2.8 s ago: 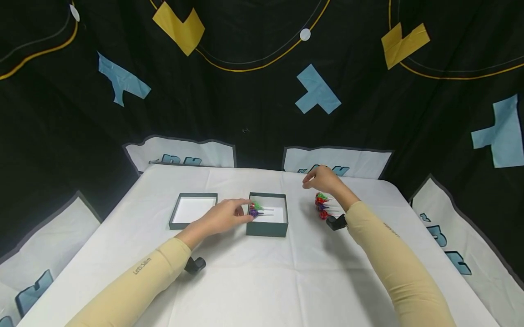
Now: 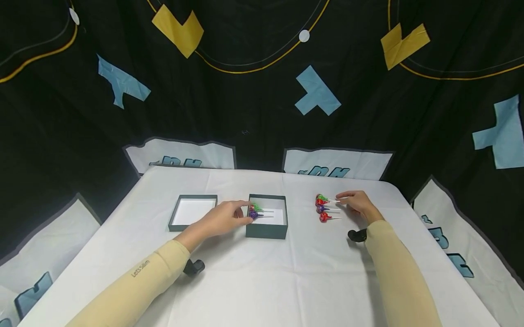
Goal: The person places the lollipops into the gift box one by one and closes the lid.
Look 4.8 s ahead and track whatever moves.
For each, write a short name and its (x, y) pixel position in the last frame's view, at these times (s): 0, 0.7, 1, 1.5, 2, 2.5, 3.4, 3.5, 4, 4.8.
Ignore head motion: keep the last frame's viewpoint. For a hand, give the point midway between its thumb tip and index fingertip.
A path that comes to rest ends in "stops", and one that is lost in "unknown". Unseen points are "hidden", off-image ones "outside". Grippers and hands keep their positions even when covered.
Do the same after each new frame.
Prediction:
green lollipop: (322, 197) (322, 197) (322, 197) (323, 197) (326, 196) (326, 189) (321, 186) (321, 186) (317, 184) (307, 185)
right hand: (330, 198) (328, 200) (328, 200) (330, 201) (333, 199) (334, 193) (330, 188) (329, 188) (327, 186) (318, 186)

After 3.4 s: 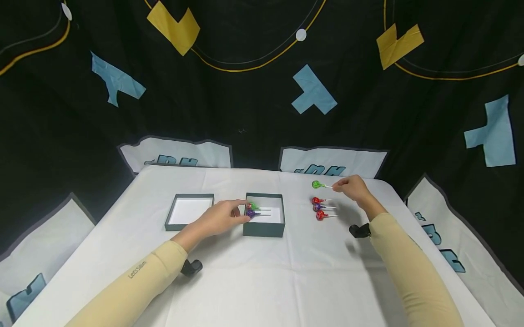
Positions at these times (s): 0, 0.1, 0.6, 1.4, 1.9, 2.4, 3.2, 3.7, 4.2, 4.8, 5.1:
green lollipop: (318, 184) (317, 184) (314, 183) (304, 184) (296, 186) (286, 192) (271, 201) (261, 206) (255, 212) (255, 217) (255, 218)
right hand: (326, 187) (326, 187) (323, 184) (314, 184) (307, 187) (298, 191) (279, 196) (272, 200) (263, 204) (260, 210) (260, 211)

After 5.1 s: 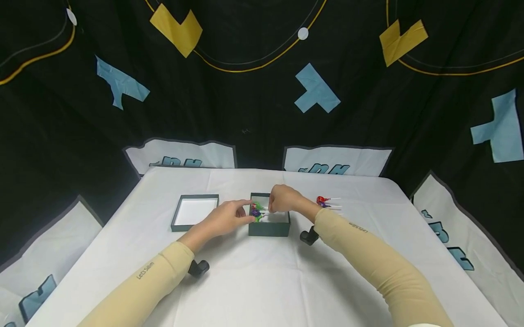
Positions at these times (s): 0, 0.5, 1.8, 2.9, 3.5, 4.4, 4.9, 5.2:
right hand: (264, 210) (264, 212) (261, 213) (265, 208) (279, 198) (298, 187) (308, 189) (310, 189)

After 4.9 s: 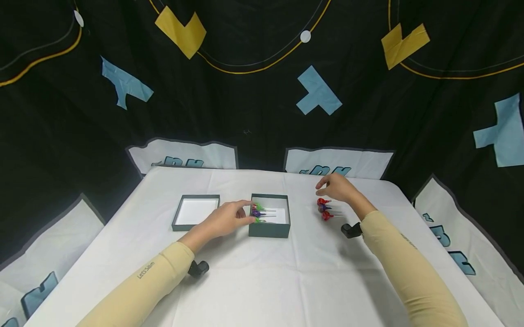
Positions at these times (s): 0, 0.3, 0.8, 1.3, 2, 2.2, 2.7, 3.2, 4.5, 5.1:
right hand: (309, 191) (311, 191) (317, 193) (321, 195) (326, 198) (327, 199) (329, 203) stops

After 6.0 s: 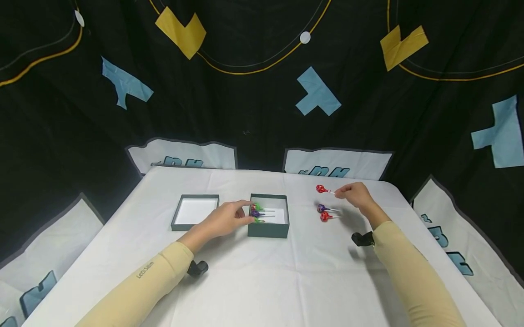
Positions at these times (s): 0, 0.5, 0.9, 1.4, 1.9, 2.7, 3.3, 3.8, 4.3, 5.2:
red lollipop: (322, 189) (316, 187) (309, 188) (295, 192) (283, 197) (265, 208) (258, 216) (260, 220) hidden hidden
right hand: (328, 193) (323, 191) (317, 191) (304, 193) (291, 195) (272, 203) (264, 210) (263, 216) stops

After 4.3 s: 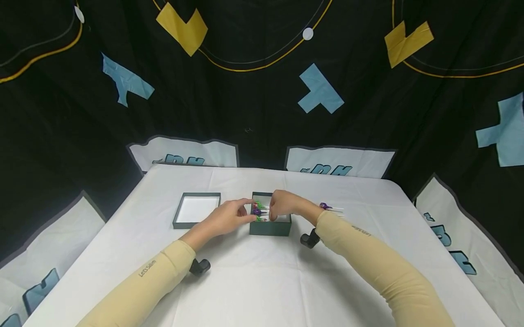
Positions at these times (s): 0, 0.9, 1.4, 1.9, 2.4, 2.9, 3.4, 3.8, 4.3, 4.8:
right hand: (264, 217) (264, 216) (264, 216) (263, 215) (263, 219) (268, 212) (280, 204) (292, 199) (303, 196) (313, 194)

